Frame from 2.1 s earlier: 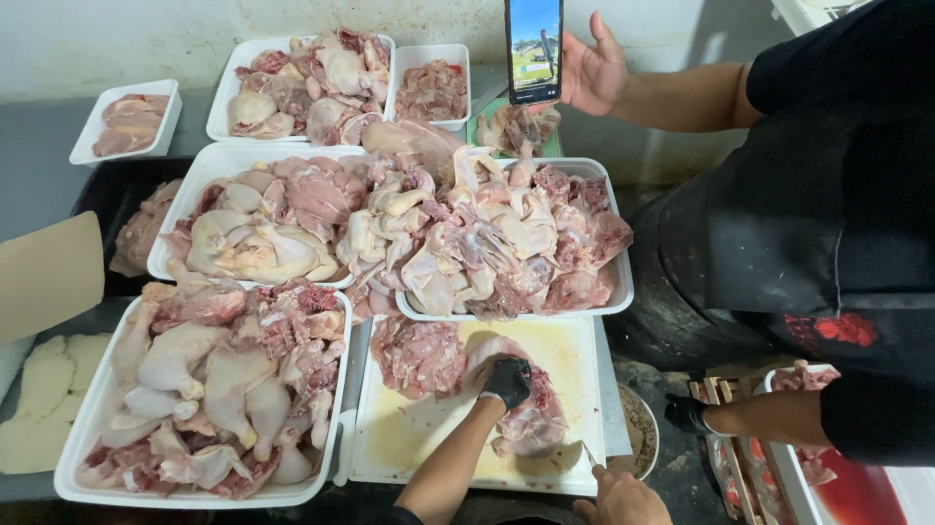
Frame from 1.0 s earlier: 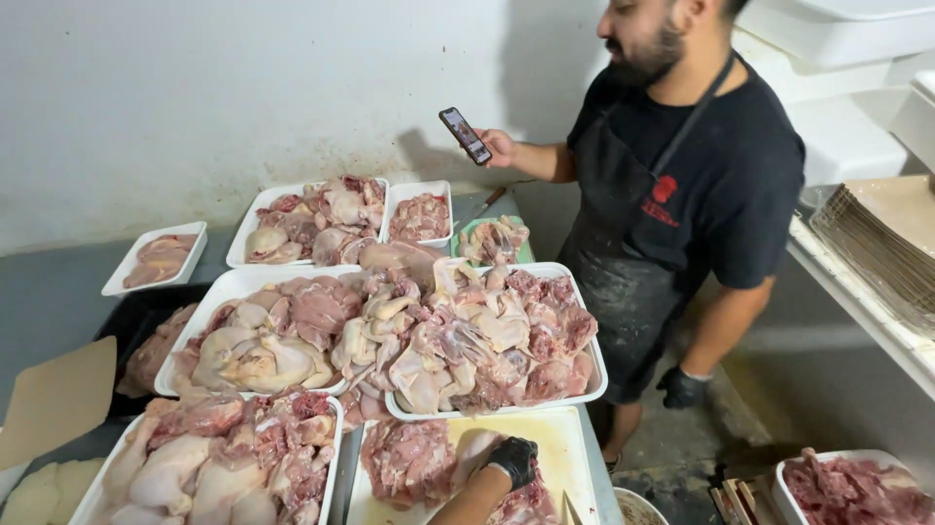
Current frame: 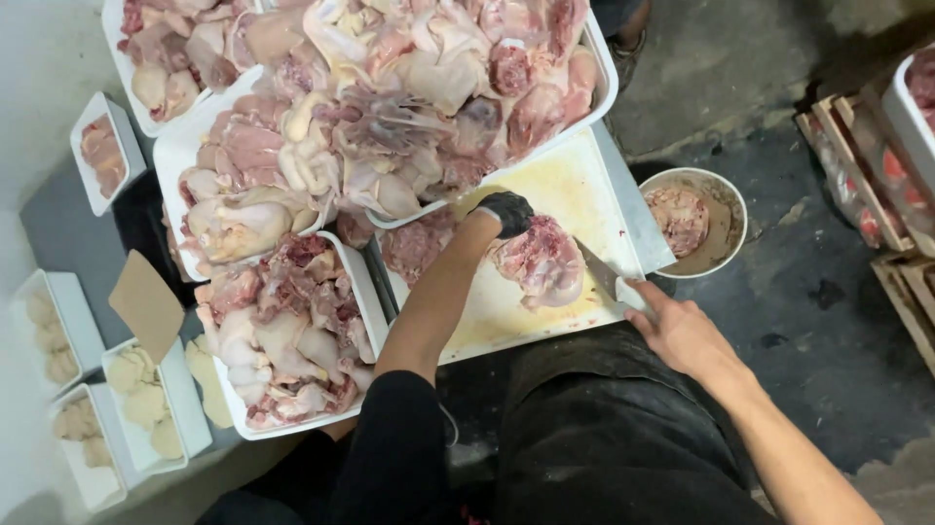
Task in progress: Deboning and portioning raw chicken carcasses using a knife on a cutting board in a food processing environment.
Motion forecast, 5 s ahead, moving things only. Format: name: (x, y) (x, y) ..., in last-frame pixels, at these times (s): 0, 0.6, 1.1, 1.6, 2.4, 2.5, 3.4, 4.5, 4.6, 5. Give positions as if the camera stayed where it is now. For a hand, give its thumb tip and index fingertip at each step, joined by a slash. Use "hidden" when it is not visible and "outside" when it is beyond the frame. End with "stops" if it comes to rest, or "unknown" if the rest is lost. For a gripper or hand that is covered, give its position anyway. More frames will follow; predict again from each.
white-handled knife: (614, 284) (577, 277) (586, 327) (641, 344) (634, 279) (612, 292) (659, 264) (788, 283) (723, 295) (576, 296)
pair of chicken leg quarters: (538, 255) (536, 250) (522, 237) (522, 237) (500, 251) (507, 258) (539, 253) (560, 251) (547, 248) (540, 248)
left hand: (534, 242)/(533, 239) (517, 225)/(517, 219) (638, 235)/(677, 209) (675, 216)/(704, 184) (506, 283)/(500, 284) (489, 290)/(497, 312) (615, 294)/(615, 294) (604, 248)/(611, 200) (537, 269)/(523, 220) (544, 277)/(501, 233)
right hand: (633, 316)/(628, 286) (605, 302)/(588, 279) (613, 348)/(591, 319) (675, 377)/(650, 340) (669, 319)/(663, 285) (645, 329)/(639, 299) (680, 301)/(679, 280) (802, 333)/(808, 310) (747, 345)/(742, 315) (609, 329)/(611, 311)

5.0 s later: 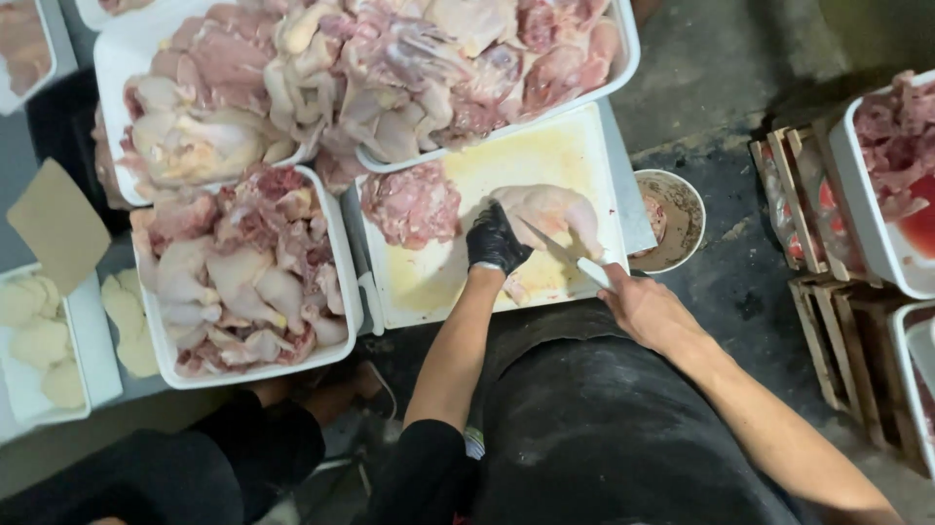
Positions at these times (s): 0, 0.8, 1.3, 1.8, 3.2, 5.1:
white-handled knife: (576, 261) (532, 223) (529, 219) (526, 227) (700, 333) (644, 304)
pair of chicken leg quarters: (532, 219) (537, 205) (524, 203) (524, 204) (557, 221) hidden
left hand: (533, 247)/(495, 198) (529, 222)/(519, 215) (505, 197)/(502, 202) (496, 207)/(495, 209) (615, 255)/(627, 202) (381, 17)/outside
right hand: (605, 295)/(607, 280) (545, 257)/(560, 245) (546, 250)/(559, 236) (539, 247)/(553, 233) (697, 360)/(710, 346) (666, 340)/(663, 320)

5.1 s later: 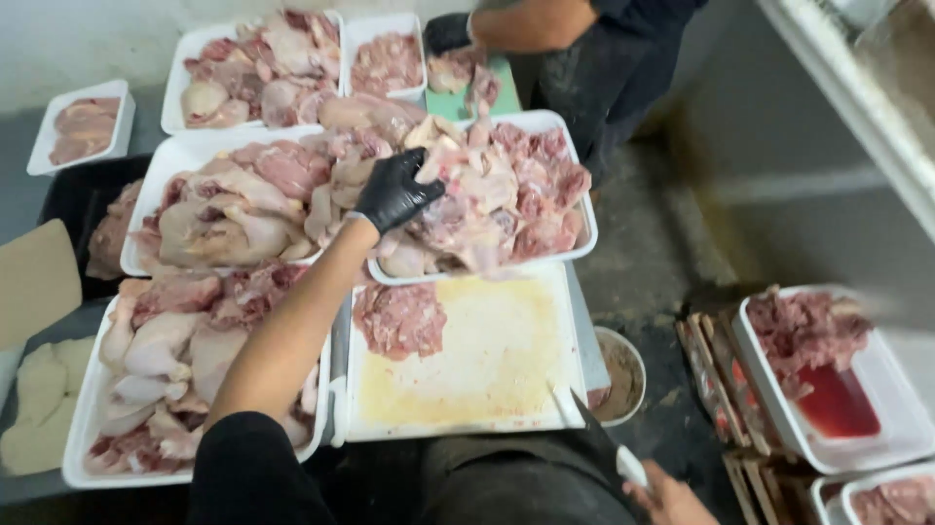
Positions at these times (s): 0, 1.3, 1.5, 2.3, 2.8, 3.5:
white-handled knife: (614, 452) (540, 410) (504, 391) (590, 441) (561, 401) (565, 414)
bony chicken upper carcass: (453, 211) (520, 364) (515, 359) (509, 361) (515, 366) (498, 360)
chicken wing: hidden (494, 394) (490, 399) (237, 327) hidden hidden
left hand: (444, 189)/(434, 175) (480, 402)/(479, 396) (475, 403)/(478, 390) (309, 333)/(277, 316) (524, 370)/(518, 355) (509, 369)/(502, 345)
right hand: (635, 490)/(631, 471) (549, 426)/(557, 418) (508, 411)/(525, 404) (601, 451)/(603, 449) (559, 420)/(569, 428) (576, 436)/(587, 429)

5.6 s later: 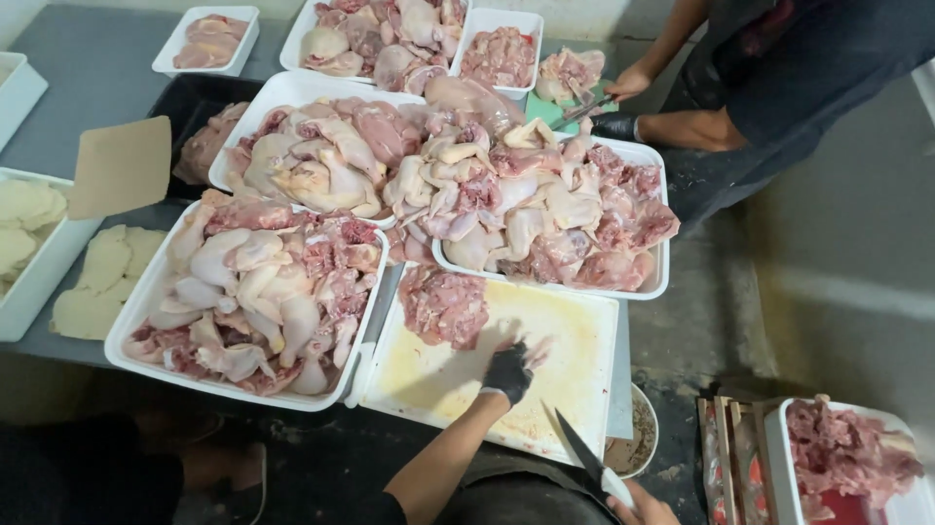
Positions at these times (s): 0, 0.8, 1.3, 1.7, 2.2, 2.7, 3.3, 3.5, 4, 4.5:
white-handled knife: (600, 474) (615, 431) (602, 430) (597, 444) (599, 435) (587, 420) (579, 420) (567, 407) (591, 444) (549, 396)
bony chicken upper carcass: (523, 354) (560, 378) (553, 373) (532, 372) (523, 384) (530, 388) (528, 388) (529, 386) stops
left hand: (533, 357)/(522, 321) (547, 388)/(543, 366) (540, 385)/(537, 371) (534, 385)/(523, 363) (538, 394)/(524, 374) (536, 406)/(528, 389) (531, 403)/(520, 384) (529, 402)/(521, 383) (526, 397)/(518, 381) (522, 396)/(524, 379)
right hand: (610, 493)/(612, 476) (615, 453)/(622, 446) (610, 465)/(615, 462) (612, 470)/(611, 470) (604, 466)/(604, 457) (599, 436)/(609, 445) (584, 431)/(592, 434) (571, 418)/(579, 416) (602, 457)/(609, 456) (553, 413)/(563, 410)

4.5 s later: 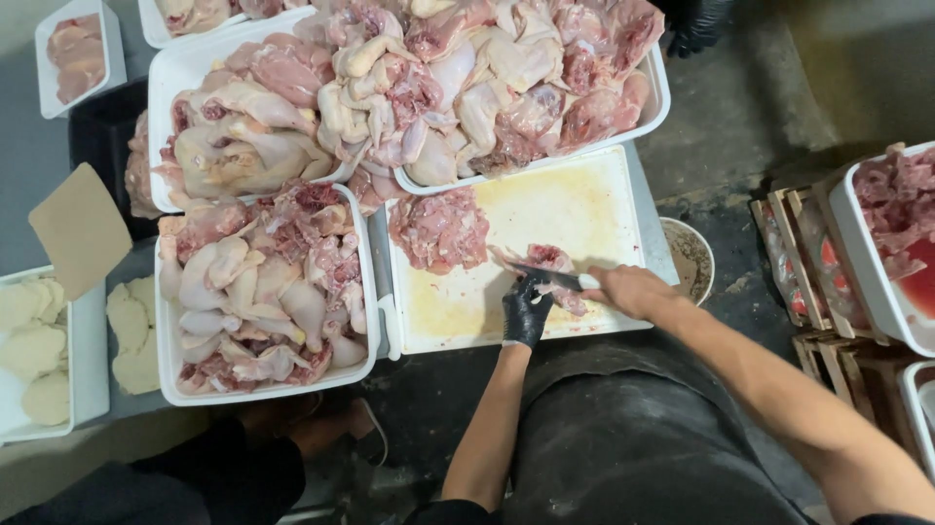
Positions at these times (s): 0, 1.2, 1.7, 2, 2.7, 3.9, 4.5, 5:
white-handled knife: (573, 281) (642, 285) (620, 297) (566, 241) (580, 293) (613, 300) (595, 298) (567, 300)
bony chicken upper carcass: (551, 271) (545, 275) (540, 271) (553, 261) (559, 237) (521, 262) (563, 265) (558, 266)
left hand: (549, 289)/(545, 272) (542, 288)/(545, 292) (526, 261)/(532, 249) (525, 254)/(532, 246) (527, 240)/(535, 230) (524, 310)/(508, 302) (532, 269)/(531, 266) (537, 267)/(530, 264)
right hand: (581, 298)/(593, 289) (650, 306)/(666, 300) (627, 301)/(630, 300) (565, 253)/(567, 249) (586, 295)/(584, 311) (619, 317)/(624, 309) (625, 314)/(594, 299) (577, 303)/(557, 295)

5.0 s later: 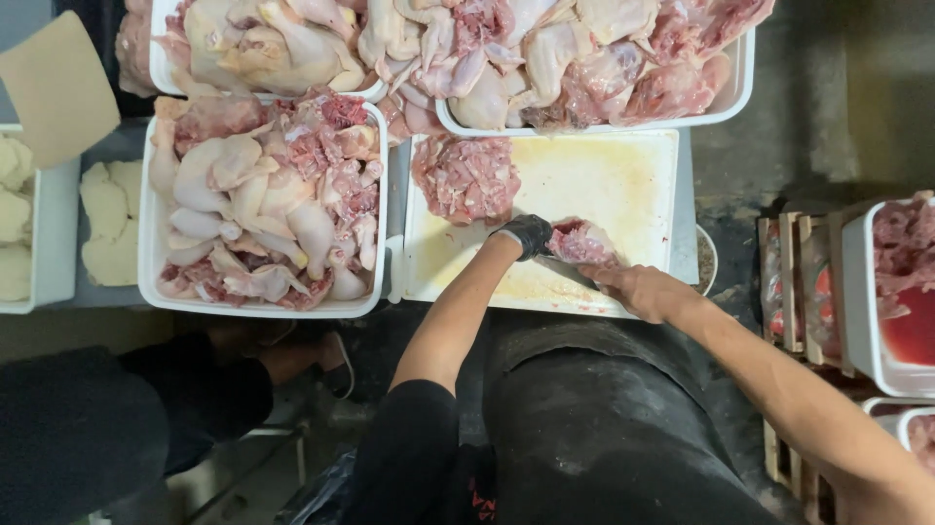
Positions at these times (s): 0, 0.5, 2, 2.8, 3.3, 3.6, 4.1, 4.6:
white-handled knife: (590, 280) (574, 274) (662, 284) (683, 283) (659, 288) (641, 295) (656, 314) (661, 321)
bony chicken upper carcass: (581, 244) (594, 242) (604, 232) (604, 232) (602, 227) (580, 206) (600, 224) (606, 220)
left hand: (558, 240)/(550, 236) (571, 253)/(554, 245) (438, 162)/(445, 128) (455, 177)/(455, 151) (564, 239)/(555, 229) (565, 256)/(572, 231) (563, 249)/(585, 223) (567, 248)/(585, 223)
right hand: (601, 285)/(579, 273) (579, 292)/(554, 269) (674, 311)/(663, 264) (691, 308)/(686, 262) (664, 312)/(654, 274) (651, 312)/(637, 281) (668, 335)/(653, 303) (671, 339)/(656, 307)

